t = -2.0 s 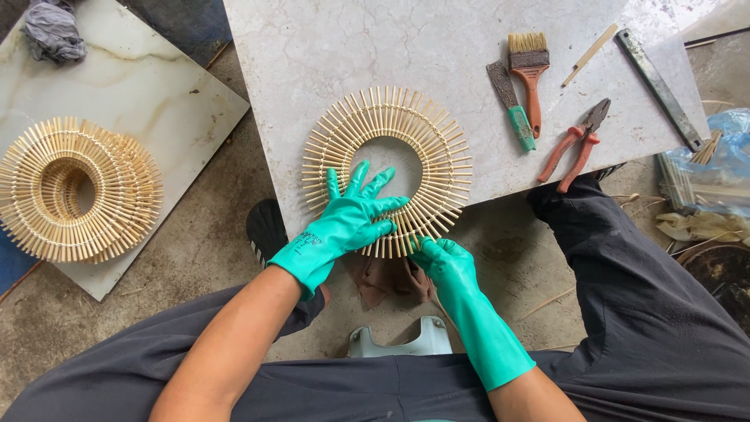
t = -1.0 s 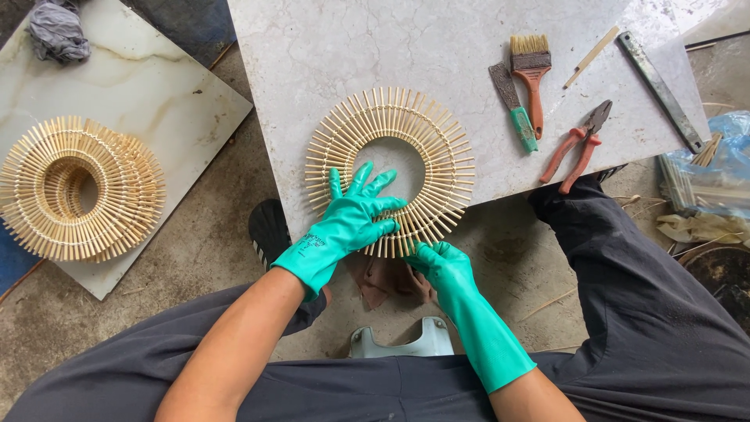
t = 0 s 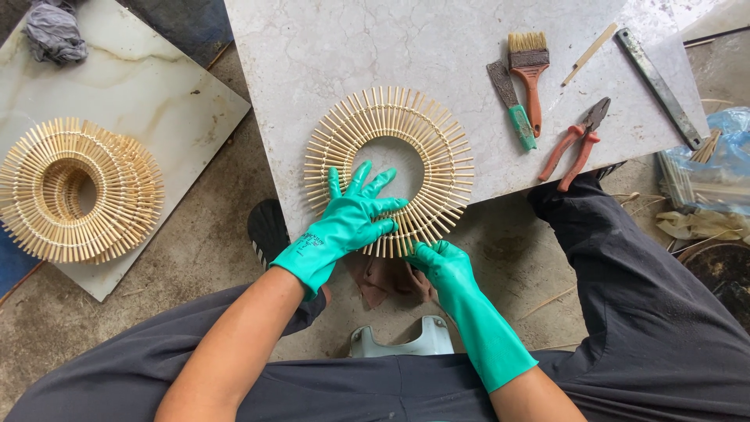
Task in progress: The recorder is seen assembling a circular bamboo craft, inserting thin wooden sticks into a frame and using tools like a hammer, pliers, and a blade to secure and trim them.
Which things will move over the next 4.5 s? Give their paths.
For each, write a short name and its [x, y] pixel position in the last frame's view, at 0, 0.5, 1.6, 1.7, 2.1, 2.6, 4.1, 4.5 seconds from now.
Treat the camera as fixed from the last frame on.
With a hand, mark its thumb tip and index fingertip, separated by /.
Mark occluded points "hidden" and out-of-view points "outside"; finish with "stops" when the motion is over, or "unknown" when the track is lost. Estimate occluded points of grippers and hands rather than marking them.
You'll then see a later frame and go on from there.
right hand: [421, 245]/[418, 246] [428, 246]/[425, 248] [422, 247]/[417, 250] [425, 247]/[419, 249] [427, 245]/[420, 246] [425, 243]/[418, 244] [441, 240]/[435, 239] [717, 204]/[707, 170]

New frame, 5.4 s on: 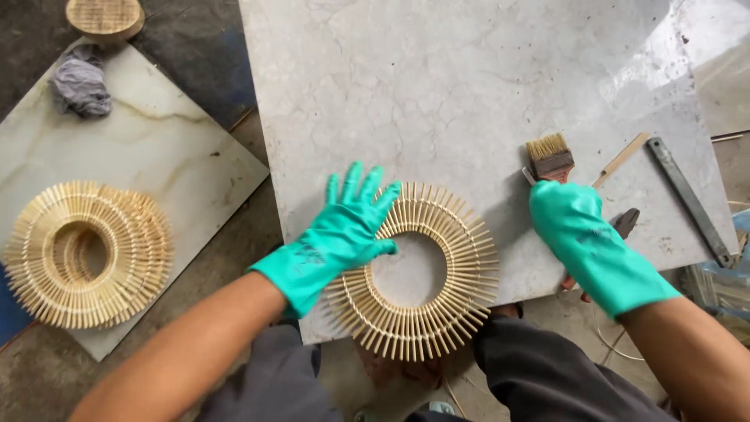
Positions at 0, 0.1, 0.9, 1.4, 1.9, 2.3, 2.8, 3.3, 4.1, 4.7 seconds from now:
circular bamboo stick ring: [409, 270] [411, 272] [392, 271] [391, 268] [391, 269] [399, 266] stops
flat blade with green handle: [532, 181] [541, 186] [420, 289] [407, 249] [404, 249] [404, 241] [409, 247] [405, 242] [411, 243] [414, 243]
left hand: [392, 251]/[393, 182] [407, 244]/[416, 175] [369, 254]/[344, 190] [373, 249]/[360, 184] [373, 249]/[360, 184] [374, 252]/[352, 186] [375, 244]/[361, 185] [374, 243]/[363, 184] [377, 245]/[364, 183] [376, 243]/[378, 184]
right hand: [543, 211]/[545, 203] [560, 208]/[555, 198] [412, 304]/[428, 291] [405, 249]/[400, 264] [405, 247]/[401, 264] [409, 244]/[406, 258] [408, 248]/[405, 263] [406, 247]/[404, 263] [412, 247]/[407, 262] [415, 245]/[410, 262]

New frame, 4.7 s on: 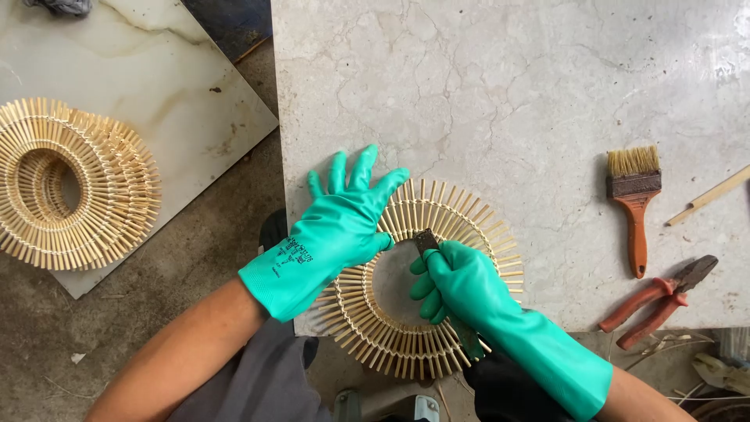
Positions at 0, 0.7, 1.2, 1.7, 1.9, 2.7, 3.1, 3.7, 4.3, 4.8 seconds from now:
left hand: [385, 243]/[401, 170] [380, 242]/[416, 170] [384, 244]/[406, 161] [385, 257]/[370, 168] [388, 250]/[370, 174] [391, 250]/[389, 175] [392, 249]/[400, 174] [393, 251]/[394, 164] [396, 241]/[396, 163] [399, 238]/[401, 165]
right hand: [432, 253]/[421, 270] [435, 253]/[425, 270] [438, 253]/[430, 268] [432, 270]/[427, 274] [426, 260]/[420, 271] [430, 258]/[423, 275] [436, 261]/[427, 276] [432, 262]/[432, 272] [436, 252]/[427, 270] [438, 256]/[427, 270]

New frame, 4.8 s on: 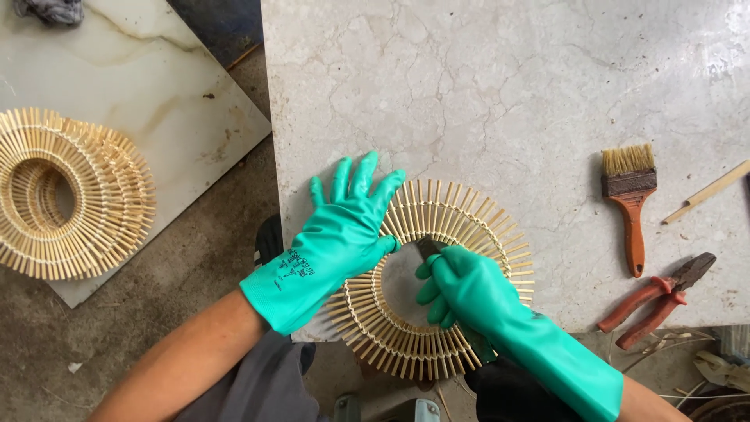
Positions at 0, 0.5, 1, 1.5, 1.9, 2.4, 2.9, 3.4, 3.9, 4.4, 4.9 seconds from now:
flat blade with green handle: [431, 253] [435, 251] [436, 283] [432, 257] stops
left hand: [396, 244]/[397, 170] [396, 246]/[401, 170] [385, 261]/[374, 173] [392, 252]/[388, 182] [394, 251]/[390, 174] [393, 253]/[383, 175] [397, 255]/[394, 180] [399, 253]/[405, 175] [400, 253]/[400, 173] [409, 250]/[413, 175] [397, 252]/[391, 173]
right hand: [435, 261]/[425, 276] [438, 257]/[428, 274] [441, 290]/[448, 300] [435, 260]/[426, 280] stops

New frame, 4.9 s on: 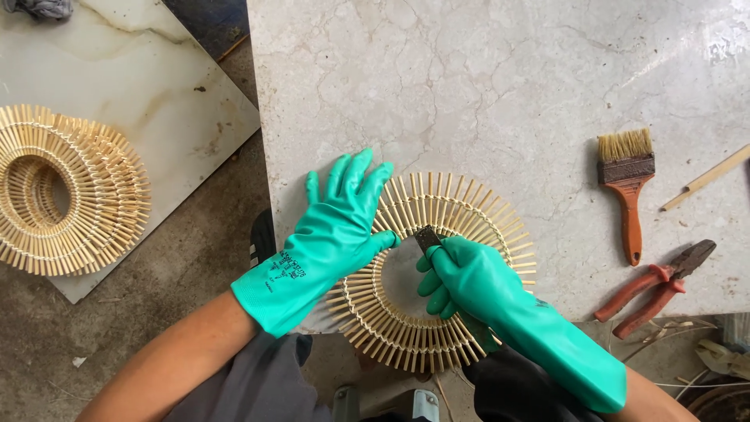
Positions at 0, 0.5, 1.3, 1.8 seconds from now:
left hand: [392, 244]/[384, 165] [394, 244]/[390, 167] [394, 243]/[399, 169] [392, 244]/[396, 169]

